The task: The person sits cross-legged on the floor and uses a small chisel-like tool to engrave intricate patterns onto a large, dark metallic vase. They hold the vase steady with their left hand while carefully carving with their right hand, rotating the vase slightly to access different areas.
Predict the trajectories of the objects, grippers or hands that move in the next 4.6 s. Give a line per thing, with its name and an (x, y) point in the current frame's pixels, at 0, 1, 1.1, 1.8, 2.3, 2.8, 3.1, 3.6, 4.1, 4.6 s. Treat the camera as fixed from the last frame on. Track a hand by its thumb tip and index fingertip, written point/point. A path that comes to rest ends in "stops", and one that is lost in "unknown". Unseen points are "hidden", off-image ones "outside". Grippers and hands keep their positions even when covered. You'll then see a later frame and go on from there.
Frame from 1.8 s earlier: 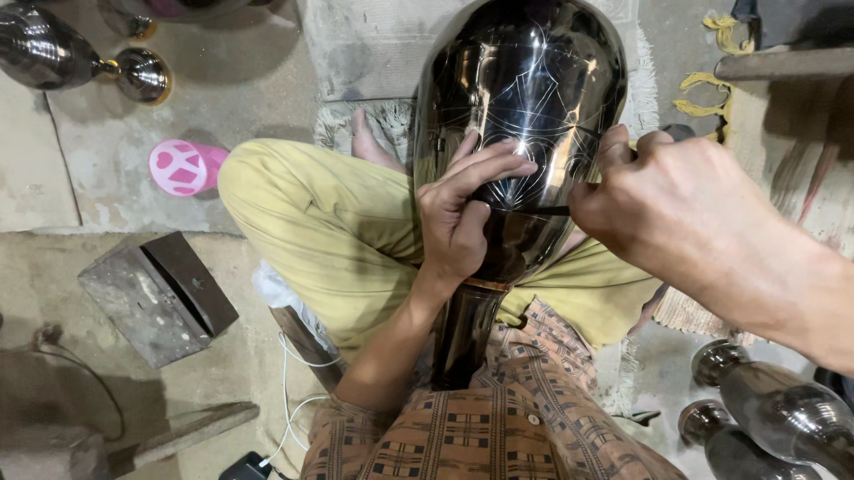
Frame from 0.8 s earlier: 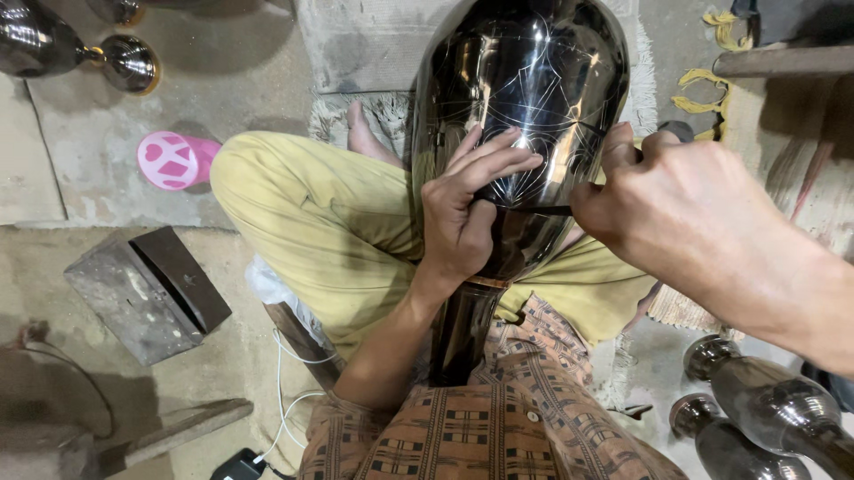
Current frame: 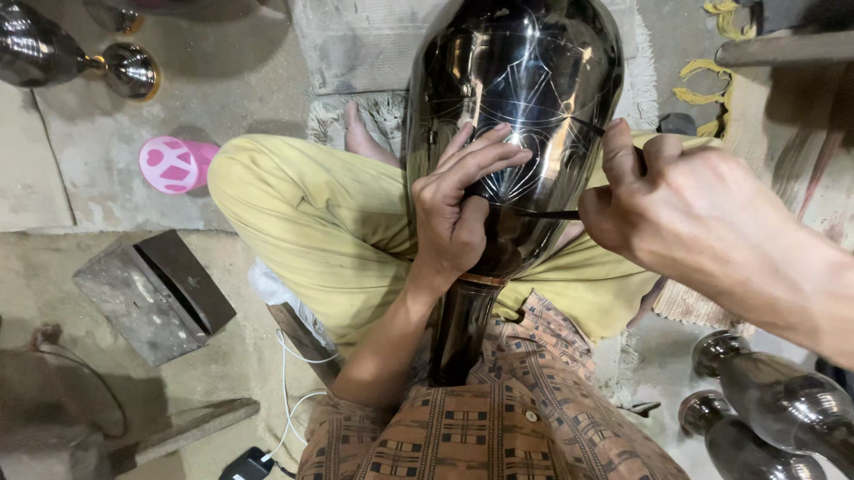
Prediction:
black two-pronged engraving divider: (563, 215) (549, 204) (546, 204) (581, 214) (607, 213) (613, 216) (567, 209) (544, 209) (581, 221) (577, 220)
left hand: (475, 193)/(514, 149) (494, 110)/(528, 48) (496, 110)/(530, 48) (491, 109)/(528, 51) (495, 110)/(529, 51) (492, 112)/(529, 51) (488, 113)/(522, 47) (490, 113)/(521, 42) (488, 112)/(528, 45) (483, 113)/(522, 44)
right hand: (643, 182)/(615, 179) (567, 223)/(655, 214) (567, 224)/(661, 219) (629, 195)/(672, 199) (673, 191)/(647, 182) (667, 204)/(658, 183) (605, 228)/(610, 204) (552, 229)/(617, 221) (646, 193)/(641, 191) (604, 244)/(624, 219)

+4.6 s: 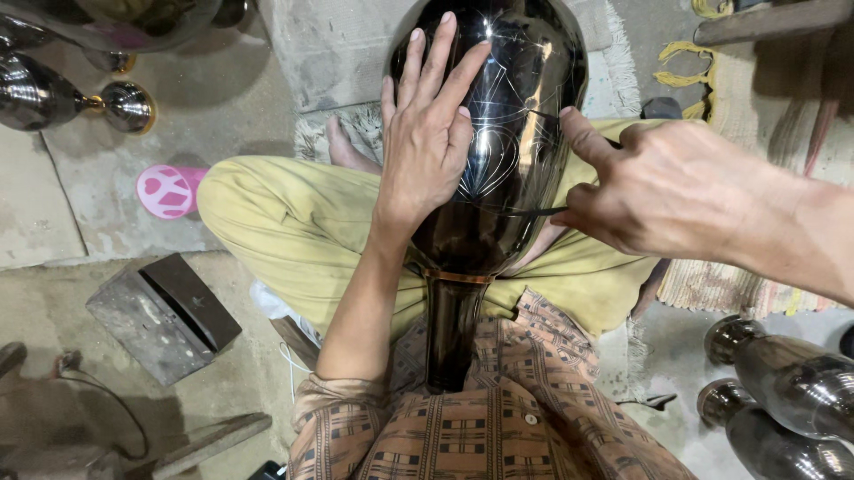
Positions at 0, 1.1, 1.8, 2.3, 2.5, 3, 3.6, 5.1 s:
large dark engraved metal vase: (486, 136) (489, 136) (496, 140) (489, 133) (484, 141) (502, 118) stops
black two-pronged engraving divider: (552, 211) (589, 199) (657, 81) (637, 62) (635, 77) (718, 94) (701, 94) (595, 108)
left hand: (453, 113)/(482, 43) (458, 113)/(488, 43) (415, 76)/(401, 28) (382, 95)/(385, 72) (381, 101)/(389, 74) (557, 177)/(555, 145) (572, 189)/(572, 115) (461, 151)/(478, 114)
right hand: (578, 232)/(601, 206) (627, 167)/(635, 158) (698, 52)/(653, 56) (703, 41)/(627, 17) (719, 28)/(630, 30) (655, 127)/(726, 20) (641, 126)/(673, 23) (582, 165)/(584, 164)

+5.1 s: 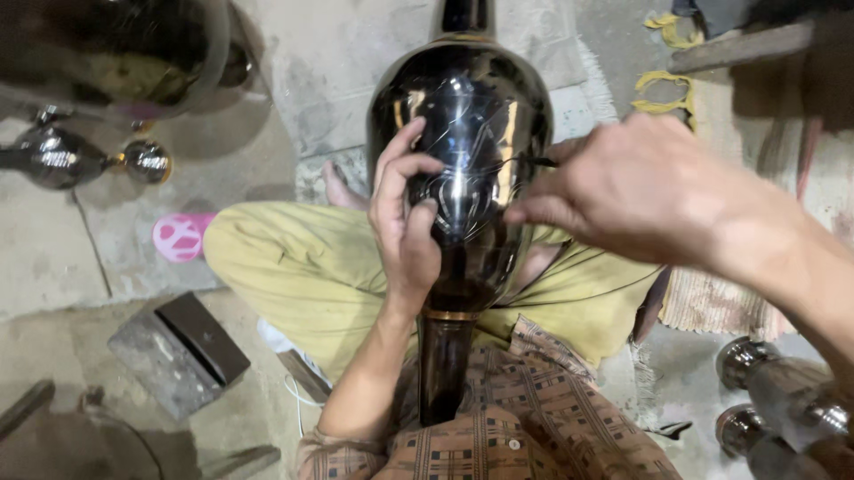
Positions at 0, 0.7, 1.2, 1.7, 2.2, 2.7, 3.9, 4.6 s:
black two-pronged engraving divider: (544, 163) (488, 243) (511, 246) (507, 245) (545, 236) (554, 233) (587, 107) (667, 141)
left hand: (426, 207)/(439, 174) (420, 207)/(433, 159) (425, 205)/(444, 159) (457, 204)/(492, 148) (465, 205)/(515, 152) (469, 210)/(516, 149) (364, 164)/(350, 134) (440, 199)/(432, 168)
right hand: (533, 217)/(544, 211) (511, 245)/(583, 241) (542, 260)/(581, 256) (533, 252)/(551, 223) (580, 246)/(591, 204) (592, 228)/(607, 192) (568, 103)/(564, 84) (611, 171)/(673, 75)

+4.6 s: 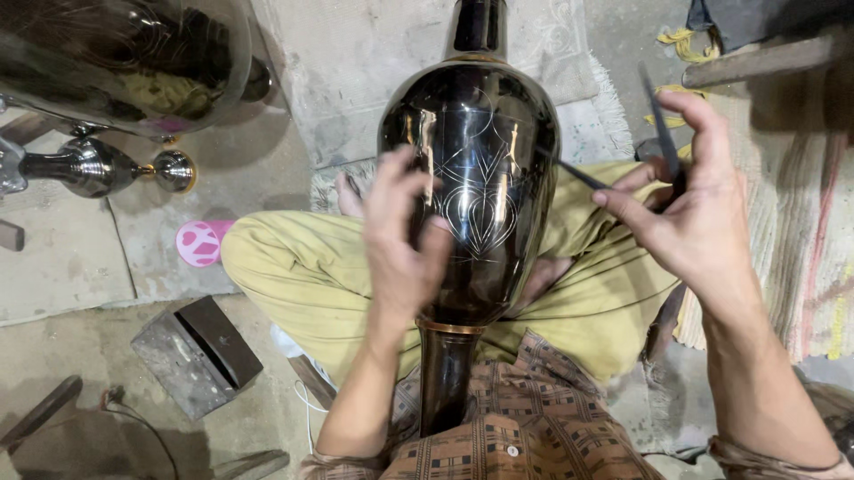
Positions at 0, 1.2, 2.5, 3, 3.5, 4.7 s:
large dark engraved metal vase: (467, 191) (467, 190) (448, 196) (449, 195) stops
black two-pronged engraving divider: (660, 163) (650, 171) (498, 254) (502, 256) (508, 256) (531, 260)
left hand: (437, 214)/(430, 184) (525, 257)/(539, 184) (409, 212)/(386, 158) stops
right hand: (606, 190)/(664, 98) (599, 199)/(618, 120) (507, 261)/(558, 253) (516, 269)/(567, 254) (530, 261)/(578, 267) (581, 234)/(571, 228)

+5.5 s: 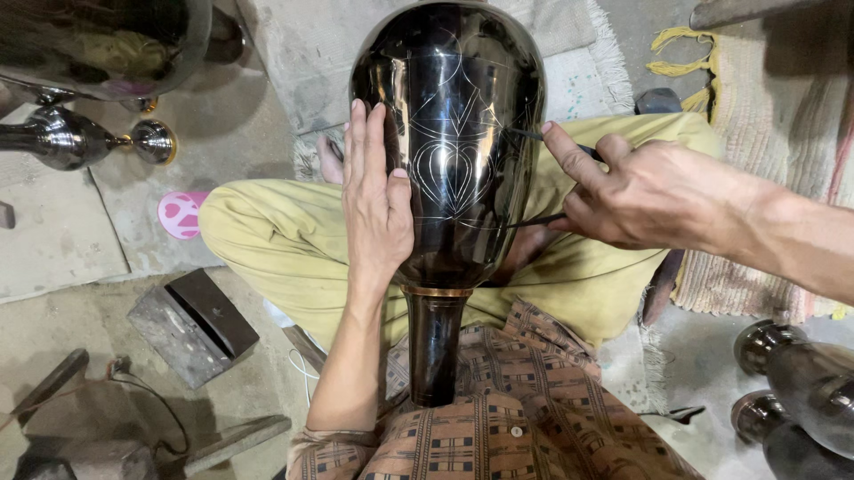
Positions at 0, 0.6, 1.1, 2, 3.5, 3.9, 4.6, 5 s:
black two-pronged engraving divider: (547, 219) (549, 216) (572, 169) (572, 105) (619, 96) (587, 117) (572, 217) (572, 227)
left hand: (395, 168)/(375, 105) (397, 171)/(377, 108) (402, 173)/(376, 105) (513, 146)/(537, 129) (536, 119)/(551, 106) (539, 106)/(573, 101) (484, 129)/(492, 39) (483, 131)/(499, 39)
right hand: (594, 204)/(567, 180) (592, 196)/(596, 174) (528, 190)/(570, 142) (491, 117)/(521, 25) (554, 85)/(545, 7) (540, 42)/(551, 26) (519, 229)/(535, 133) (524, 231)/(533, 139)

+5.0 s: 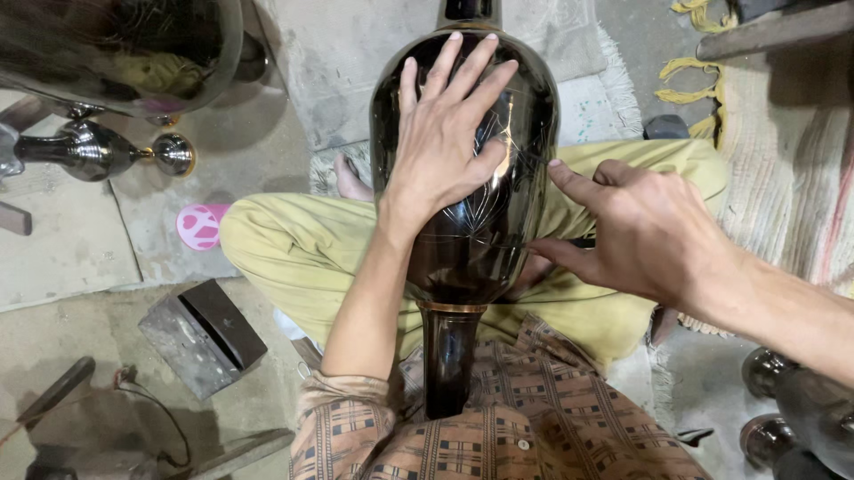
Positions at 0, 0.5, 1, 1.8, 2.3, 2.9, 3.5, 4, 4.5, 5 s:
large dark engraved metal vase: (463, 168) (463, 169) (466, 168) (470, 171) (481, 170) (470, 173) stops
black two-pronged engraving divider: (579, 243) (595, 232) (599, 226) (564, 120) (609, 126) (663, 141) (662, 147) stops
left hand: (493, 149)/(509, 62) (495, 151)/(509, 65) (484, 144)/(502, 59) (367, 144)/(366, 102) (390, 170)/(392, 144) (407, 152)/(374, 107) (529, 220)/(544, 167) (526, 220)/(545, 161) stops
right hand: (532, 246)/(541, 158) (564, 237)/(557, 163) (562, 238)/(556, 162) (580, 98)/(553, 124) (630, 115)/(591, 101) (611, 155)/(624, 110) (603, 177)/(642, 94) (603, 179)/(632, 97) stops

